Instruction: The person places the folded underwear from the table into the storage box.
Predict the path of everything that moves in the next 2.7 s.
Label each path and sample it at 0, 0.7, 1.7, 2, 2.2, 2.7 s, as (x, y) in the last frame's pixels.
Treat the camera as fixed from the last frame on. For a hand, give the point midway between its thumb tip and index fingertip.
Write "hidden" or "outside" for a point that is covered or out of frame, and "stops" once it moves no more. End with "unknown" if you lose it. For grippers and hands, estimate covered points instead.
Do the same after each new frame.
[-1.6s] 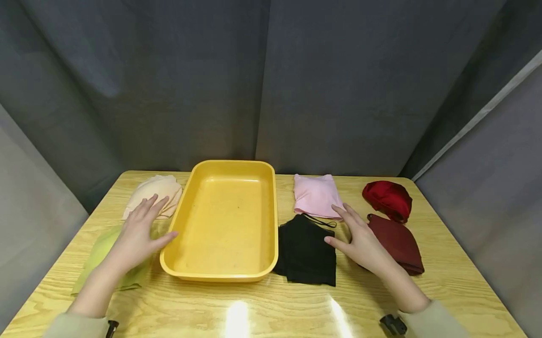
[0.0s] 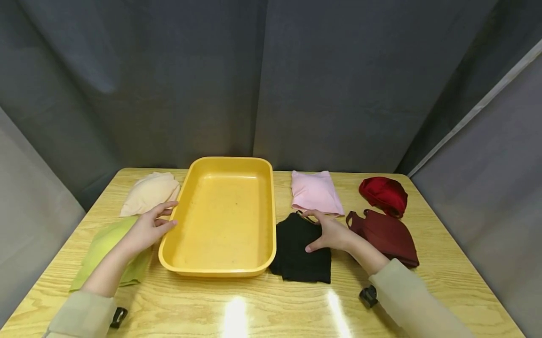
black folded camisole: (302, 248) (302, 251) (306, 247) (310, 243) (313, 238) (310, 230)
right hand: (311, 230) (316, 231) (322, 225) (326, 220) (331, 216) (329, 206)

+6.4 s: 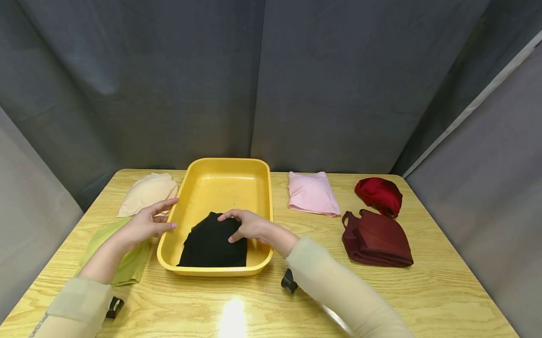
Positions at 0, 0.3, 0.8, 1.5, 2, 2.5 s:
right hand: (233, 229) (233, 230) (232, 232) (233, 225) (242, 213) (267, 205)

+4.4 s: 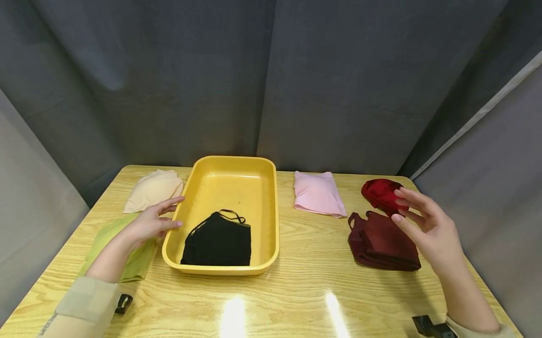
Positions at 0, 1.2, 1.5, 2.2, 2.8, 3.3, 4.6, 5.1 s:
right hand: (402, 205) (397, 210) (395, 214) (392, 220) (394, 222) (392, 227) (391, 218) (388, 216)

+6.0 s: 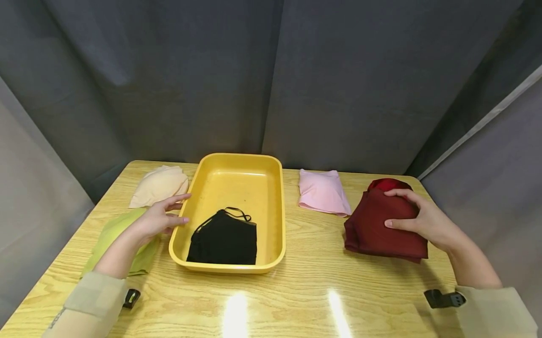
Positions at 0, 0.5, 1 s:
maroon folded camisole: (385, 225) (380, 213) (370, 202)
right hand: (390, 207) (386, 196) (378, 186)

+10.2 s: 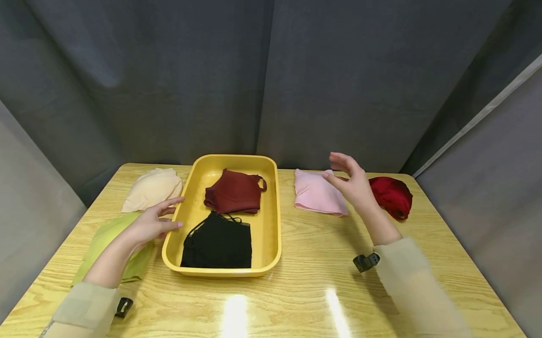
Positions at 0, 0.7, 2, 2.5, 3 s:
right hand: (334, 165) (340, 176) (335, 181) stops

